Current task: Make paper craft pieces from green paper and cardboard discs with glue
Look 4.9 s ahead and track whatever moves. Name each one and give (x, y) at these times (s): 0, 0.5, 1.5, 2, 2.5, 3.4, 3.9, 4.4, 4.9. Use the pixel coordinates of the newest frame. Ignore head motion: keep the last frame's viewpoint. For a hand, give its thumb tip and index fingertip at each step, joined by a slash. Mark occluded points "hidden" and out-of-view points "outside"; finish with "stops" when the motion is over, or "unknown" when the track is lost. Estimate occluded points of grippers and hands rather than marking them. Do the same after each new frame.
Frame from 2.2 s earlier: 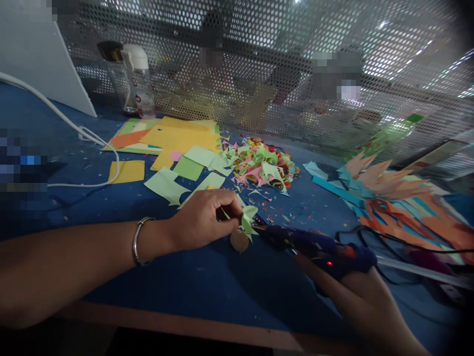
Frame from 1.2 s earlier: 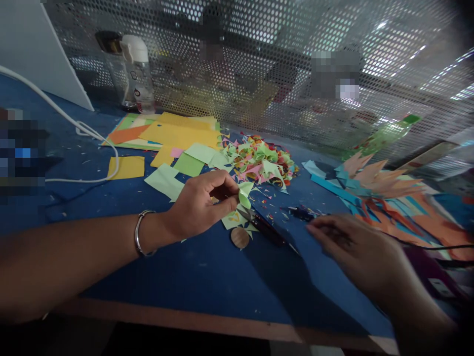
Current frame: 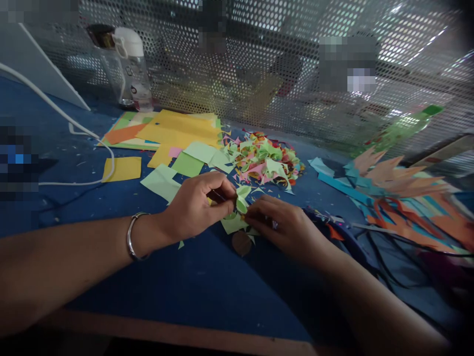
folded green paper flower: (241, 199) (250, 202) (254, 204) (252, 202) (253, 202) (252, 206) (253, 206) (255, 206) (251, 202)
left hand: (232, 203)/(231, 203) (231, 205)/(233, 207) (232, 207)/(236, 212) (231, 207)/(234, 210) (230, 206)/(234, 210) (231, 210)/(235, 216) (232, 207)/(234, 211) (232, 208)/(235, 211) (233, 199)/(231, 200)
right hand: (248, 218)/(247, 223) (257, 210)/(258, 210) (254, 211)/(254, 211) (252, 212)/(252, 211) (251, 212)/(252, 212) (251, 212)/(251, 215) (254, 211)/(253, 212) (255, 211)/(253, 211) (262, 209)/(258, 212)

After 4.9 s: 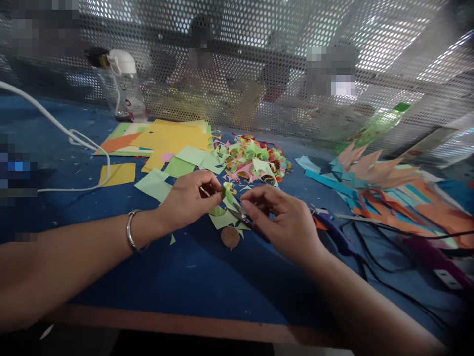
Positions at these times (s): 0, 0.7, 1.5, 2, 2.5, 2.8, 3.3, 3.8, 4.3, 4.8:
folded green paper flower: (228, 194) (254, 149) (248, 155) stops
brown cardboard disc: (230, 237) (230, 237) (230, 237) (230, 237) (230, 237) (230, 237) (230, 241) (230, 220) (229, 209) (229, 205)
light green paper piece: hidden (227, 204) (227, 204) (227, 204) (240, 208) (245, 199) (227, 195) (224, 203) (225, 196) (229, 190)
left hand: (220, 196)/(218, 197) (248, 140)/(249, 143) (217, 201)/(218, 195) (221, 194)/(219, 196) (235, 200)/(236, 195) (235, 213)/(231, 204) (221, 196)/(215, 197) (231, 212)/(226, 212) (229, 213)/(224, 200) (231, 209)/(224, 196)
right hand: (244, 203)/(242, 206) (236, 214)/(234, 219) (242, 219)/(244, 222) (253, 230)/(256, 235) (245, 208)/(250, 211) (245, 205)/(256, 216) (230, 241)/(233, 238) (233, 218)/(234, 216) (235, 213)/(241, 213) (236, 217)/(240, 204)

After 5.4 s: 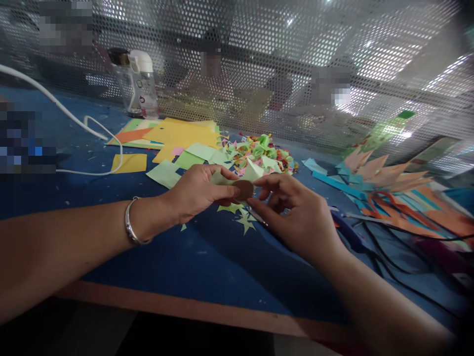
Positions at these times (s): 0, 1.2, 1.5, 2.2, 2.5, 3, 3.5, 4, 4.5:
brown cardboard disc: (242, 190) (252, 193) (252, 185) (242, 174) (245, 176) (250, 181) (250, 181) (249, 181) (247, 179)
light green paper piece: (244, 175) (255, 176) (254, 170) (244, 158) (246, 159) (250, 161) (249, 162) stops
dark red-handled scissors: hidden (261, 217) (250, 216) (273, 189) (270, 189) (269, 187) (268, 185) stops
left hand: (246, 192)/(239, 184) (251, 195)/(241, 183) (253, 188)/(241, 179) (246, 174)/(235, 170) (247, 176)/(235, 172) (251, 182)/(240, 176) (252, 182)/(242, 178) (250, 183)/(238, 176) (248, 180)/(229, 156)
right hand: (252, 201)/(255, 189) (267, 203)/(270, 210) (258, 196)/(261, 206) (274, 171)/(280, 200) (265, 179)/(272, 198) (268, 180)/(276, 204) (268, 179)/(275, 201) (267, 182)/(274, 201) (267, 184)/(275, 202)

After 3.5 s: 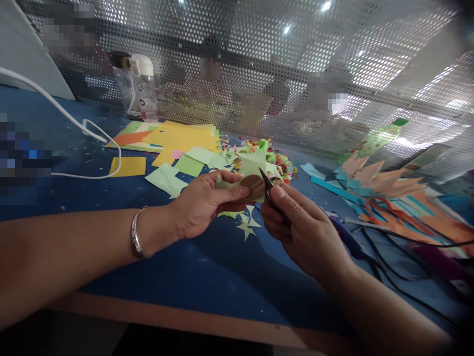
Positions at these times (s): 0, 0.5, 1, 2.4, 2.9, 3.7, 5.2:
brown cardboard disc: (252, 187) (251, 187) (249, 185) (242, 189) (241, 190) (240, 192) (240, 203)
light green paper piece: (250, 168) (251, 168) (248, 169) (231, 170) (229, 170) (230, 172) (236, 181)
dark red-handled scissors: (271, 193) (270, 192) (269, 191) (264, 196) (261, 196) (259, 196) (265, 195)
left hand: (254, 189)/(244, 184) (252, 190)/(239, 181) (250, 187)/(231, 161) (247, 189)/(231, 156) (247, 189)/(233, 159) (246, 191)/(234, 162) (250, 203)/(240, 171)
right hand: (270, 186)/(276, 208) (269, 188)/(275, 208) (269, 190)/(277, 209) (265, 195)/(265, 210) (263, 197)/(260, 207) (261, 197)/(265, 213) (250, 200)/(255, 202)

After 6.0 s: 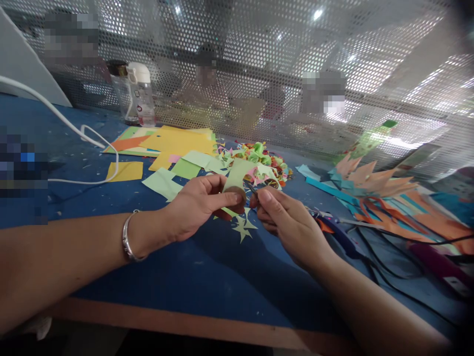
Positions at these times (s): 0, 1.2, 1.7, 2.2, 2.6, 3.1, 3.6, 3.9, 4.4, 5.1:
light green paper piece: (236, 177) (243, 179) (248, 180) (247, 184) (244, 185) (242, 187) (237, 187) (235, 188) (235, 188) (243, 194)
dark red-handled scissors: (255, 198) (252, 199) (254, 198) (254, 198) (254, 198) (253, 198) (253, 198) (253, 198) (253, 199) (265, 194)
left hand: (250, 197)/(240, 197) (250, 198)/(239, 200) (251, 198)/(239, 199) (248, 198)/(241, 199) (249, 199)/(243, 199) (251, 199)/(244, 203) (248, 202)/(244, 202) (249, 204)/(245, 204) (252, 207)/(243, 208) (253, 204)/(238, 207)
right hand: (260, 191)/(257, 211) (254, 195)/(258, 219) (257, 194)/(260, 218) (258, 194)/(263, 219) (258, 193)/(264, 219) (256, 194)/(262, 218) (256, 195)/(264, 220) (255, 195)/(264, 220) (254, 196)/(263, 220) (246, 203)/(256, 209)

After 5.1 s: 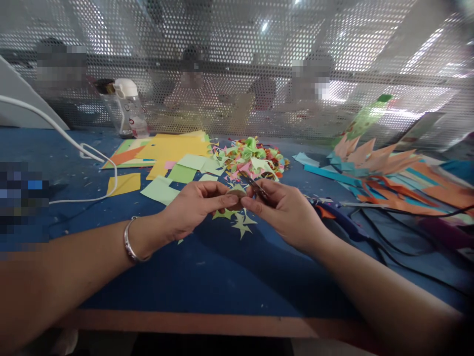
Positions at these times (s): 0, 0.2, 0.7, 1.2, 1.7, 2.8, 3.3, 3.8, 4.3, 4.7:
brown cardboard disc: (235, 199) (234, 197) (234, 193) (233, 193) (231, 195) (229, 195) (230, 201) (234, 208) (237, 233) (233, 213)
light green paper piece: (235, 192) (235, 187) (235, 182) (235, 182) (234, 185) (231, 187) (228, 206) (226, 224) (223, 242) (224, 234)
dark red-handled scissors: (256, 189) (256, 189) (249, 189) (248, 190) stops
left hand: (244, 200)/(232, 205) (242, 193)/(234, 199) (238, 189)/(230, 193) (239, 190)/(234, 193) (238, 191)/(233, 196) (238, 197)/(234, 201) (240, 202)/(237, 206) (242, 206)/(238, 212) (246, 231)/(239, 244) (241, 206)/(232, 226)
right hand: (238, 201)/(250, 205) (240, 195)/(250, 205) (249, 186)/(252, 209) (249, 188)/(256, 212) (248, 190)/(259, 213) (246, 192)/(260, 215) (249, 188)/(259, 210) (245, 192)/(257, 213) (244, 192)/(253, 211) (243, 194)/(253, 212)

